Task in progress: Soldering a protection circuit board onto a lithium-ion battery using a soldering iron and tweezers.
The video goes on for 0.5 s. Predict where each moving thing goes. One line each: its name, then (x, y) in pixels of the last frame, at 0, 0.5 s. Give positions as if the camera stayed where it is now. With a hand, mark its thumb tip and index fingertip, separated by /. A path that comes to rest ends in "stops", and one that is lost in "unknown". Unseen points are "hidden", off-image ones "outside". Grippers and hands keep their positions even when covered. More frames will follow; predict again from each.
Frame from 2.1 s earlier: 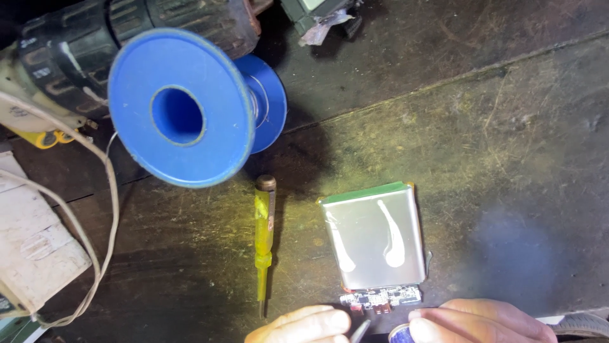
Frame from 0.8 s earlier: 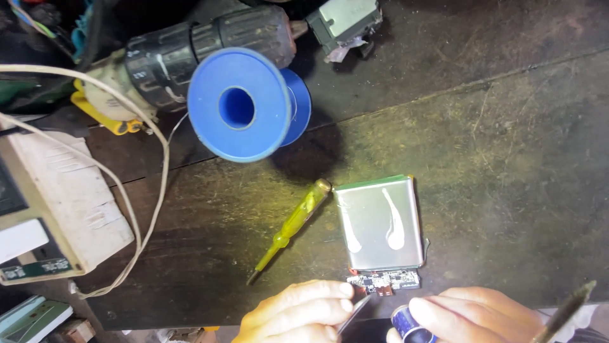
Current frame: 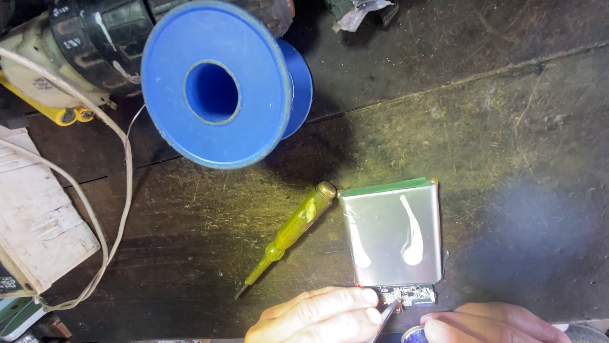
right hand: (500, 320)/(567, 342) (482, 320)/outside

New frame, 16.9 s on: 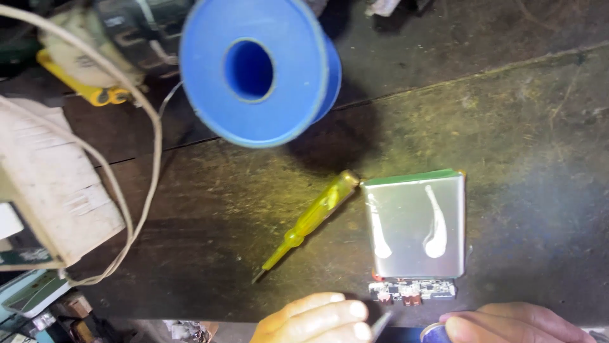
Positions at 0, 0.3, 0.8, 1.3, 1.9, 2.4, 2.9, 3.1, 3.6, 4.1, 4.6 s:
metal tweezers: (379, 328) (312, 330) outside outside outside outside outside outside outside stops
small blue magnifying loupe: (436, 335) (451, 336) outside outside outside (480, 316) (492, 325) (486, 302) (487, 319) (496, 341) (491, 330)
left hand: outside/(366, 332) outside outside outside outside outside outside outside outside stops
right hand: (508, 319)/outside (473, 338)/(465, 283) outside/(436, 314) (442, 341)/(428, 329) outside/(428, 333) (469, 308)/(471, 303) outside/(510, 287) (480, 324)/(499, 263) outside/(504, 280) outside/(503, 294) outside/(501, 284)

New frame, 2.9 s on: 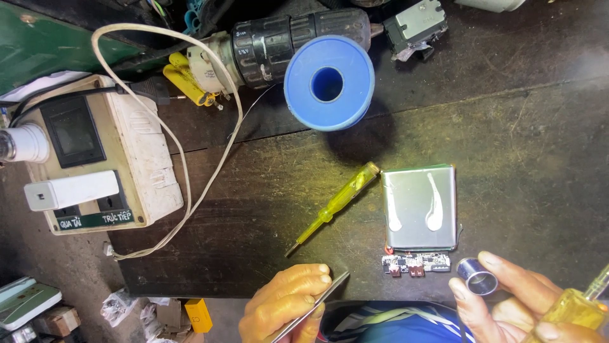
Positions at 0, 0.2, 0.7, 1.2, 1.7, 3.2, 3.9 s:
right hand: (512, 315)/(492, 263) (472, 304)/(485, 253) (506, 314)/(488, 260) (538, 322)/(486, 263) (523, 316)/(485, 259) (539, 321)/(486, 261) (461, 283)/(519, 276)

